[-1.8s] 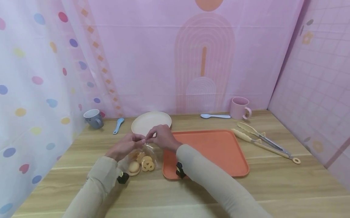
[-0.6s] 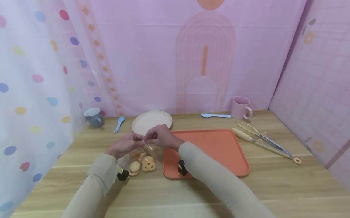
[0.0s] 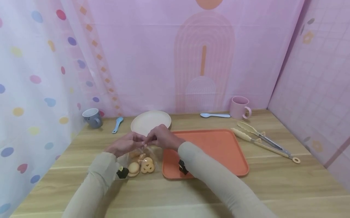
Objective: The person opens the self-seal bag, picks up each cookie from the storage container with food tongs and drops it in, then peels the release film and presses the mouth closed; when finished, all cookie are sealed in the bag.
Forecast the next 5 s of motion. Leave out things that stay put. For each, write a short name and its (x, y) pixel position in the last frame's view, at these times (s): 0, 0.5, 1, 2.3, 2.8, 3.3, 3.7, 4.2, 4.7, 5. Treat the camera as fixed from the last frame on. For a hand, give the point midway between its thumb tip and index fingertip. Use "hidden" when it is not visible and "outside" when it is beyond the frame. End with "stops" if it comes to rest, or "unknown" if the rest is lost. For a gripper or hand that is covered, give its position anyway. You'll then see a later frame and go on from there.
right hand: (137, 144) (139, 144) (147, 136) (141, 141) stops

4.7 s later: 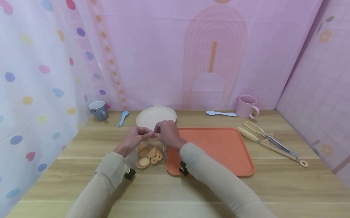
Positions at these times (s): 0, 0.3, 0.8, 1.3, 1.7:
clear self-seal bag of cookies: (149, 154) (150, 153) (150, 154) (149, 151) (142, 149)
thin clear release film strip: hidden hidden hidden (156, 132) (169, 132)
left hand: (146, 133) (146, 134) (146, 136) (141, 130) (130, 126)
right hand: (146, 134) (146, 134) (145, 135) (158, 129) (173, 132)

